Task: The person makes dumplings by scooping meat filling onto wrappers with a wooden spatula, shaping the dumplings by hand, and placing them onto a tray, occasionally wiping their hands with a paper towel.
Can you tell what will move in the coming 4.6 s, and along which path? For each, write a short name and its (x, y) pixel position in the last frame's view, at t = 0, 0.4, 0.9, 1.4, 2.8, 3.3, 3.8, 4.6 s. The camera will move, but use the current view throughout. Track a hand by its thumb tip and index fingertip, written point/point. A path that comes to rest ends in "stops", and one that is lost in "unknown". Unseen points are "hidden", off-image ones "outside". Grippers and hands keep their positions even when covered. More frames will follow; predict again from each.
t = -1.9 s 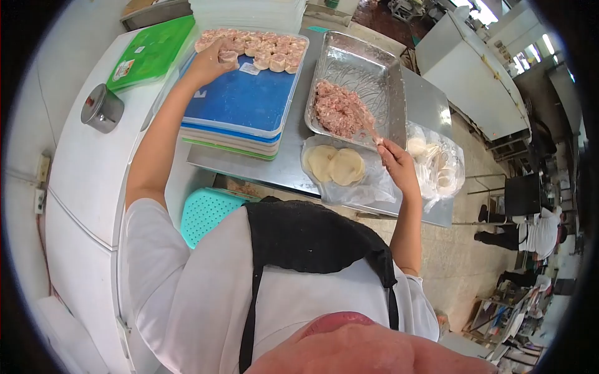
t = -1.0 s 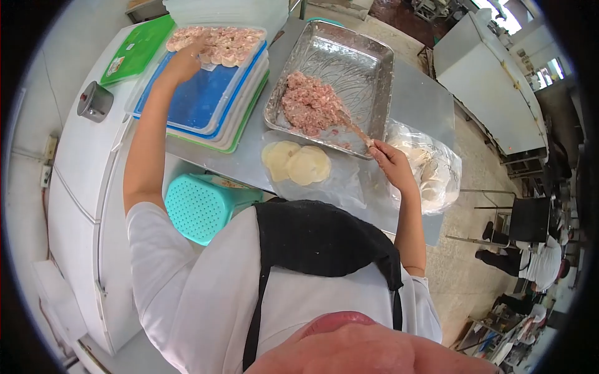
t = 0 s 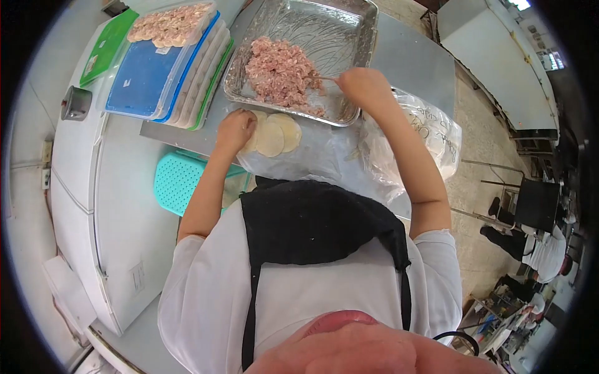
wooden spatula: (328, 79) (317, 89) (280, 101) (282, 94) (295, 43) (268, 71) (264, 72) (304, 72)
round wrapper made into a dumpling: hidden hidden (240, 137) (230, 111) (267, 74) (240, 59) (243, 63) (271, 71)
left hand: (254, 121)/(252, 118) (254, 89)/(255, 82) (242, 139)/(244, 130) (220, 103)/(229, 99) (246, 68)/(270, 56) (206, 42)/(245, 33) (218, 40)/(250, 39) (281, 83)/(282, 69)
right hand: (347, 87)/(350, 89) (330, 93)/(340, 95) (292, 100)/(303, 103) (297, 91)/(307, 98) (287, 65)/(292, 70) (285, 82)/(289, 74) (287, 85)/(290, 74) (323, 84)/(316, 72)

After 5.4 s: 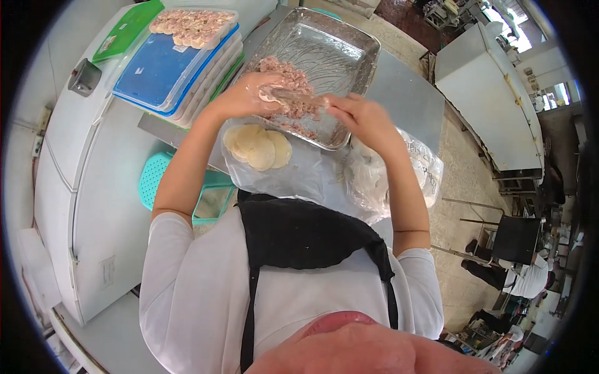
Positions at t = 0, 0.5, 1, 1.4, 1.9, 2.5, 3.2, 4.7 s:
wooden spatula: (301, 97) (269, 87) (293, 106) (296, 123) (299, 119) (328, 122) (300, 120) (329, 105)
round wrapper made into a dumpling: (269, 93) (243, 82) (159, 48) (172, 38) stops
left hand: (279, 104)/(282, 82) (260, 99)/(266, 72) (156, 55)/(157, 35) (172, 36)/(170, 9) (150, 36)/(163, 10) (166, 35)/(169, 24) (164, 25)/(166, 19) (258, 144)/(259, 138)
right hand: (334, 109)/(331, 97) (301, 105)/(301, 90) (299, 127)/(302, 116) (293, 149)/(297, 138) (300, 139)/(302, 130) (334, 143)/(332, 134) (302, 145)/(304, 138) (349, 109)/(352, 110)

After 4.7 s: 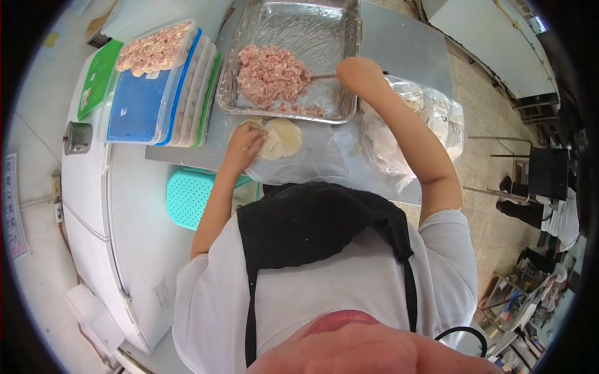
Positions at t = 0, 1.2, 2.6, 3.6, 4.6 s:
wooden spatula: (323, 77) (279, 96) (260, 84) (260, 84) (265, 91)
round wrapper made into a dumpling: (269, 143) (255, 136) (236, 78) (235, 88) (236, 95)
left hand: (264, 138)/(263, 132) (252, 138)/(255, 130) (200, 77)/(231, 61) (251, 98)/(259, 73) (252, 108)/(250, 83)
right hand: (346, 75)/(349, 74) (294, 92)/(304, 97) (277, 91)/(276, 76) (294, 96)/(293, 85) (299, 103)/(292, 90)

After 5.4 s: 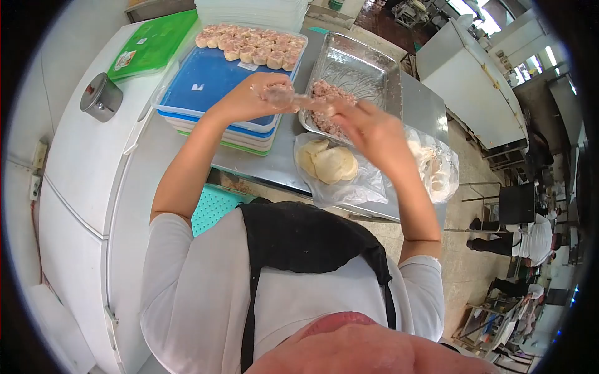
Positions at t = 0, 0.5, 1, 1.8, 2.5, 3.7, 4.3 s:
wooden spatula: (299, 100) (264, 101) (319, 101) (386, 150) (373, 131) (362, 135) (346, 127)
round wrapper made into a dumpling: (277, 95) (249, 98) (228, 74) (217, 52) (224, 51) stops
round dumpling wrapper: hidden hidden hidden (331, 166) (331, 166) (321, 149) (319, 149)
left hand: (293, 110)/(287, 95) (264, 114)/(262, 93) (230, 93)/(232, 73) (219, 51)/(220, 21) (350, 152)/(353, 145) (327, 140)/(327, 136) (324, 137)/(328, 136)
right hand: (344, 115)/(342, 99) (300, 116)/(297, 98) (335, 119)/(337, 104) (390, 174)/(385, 169) (384, 139)/(385, 140) (380, 136)/(380, 138) (357, 130)/(357, 135)

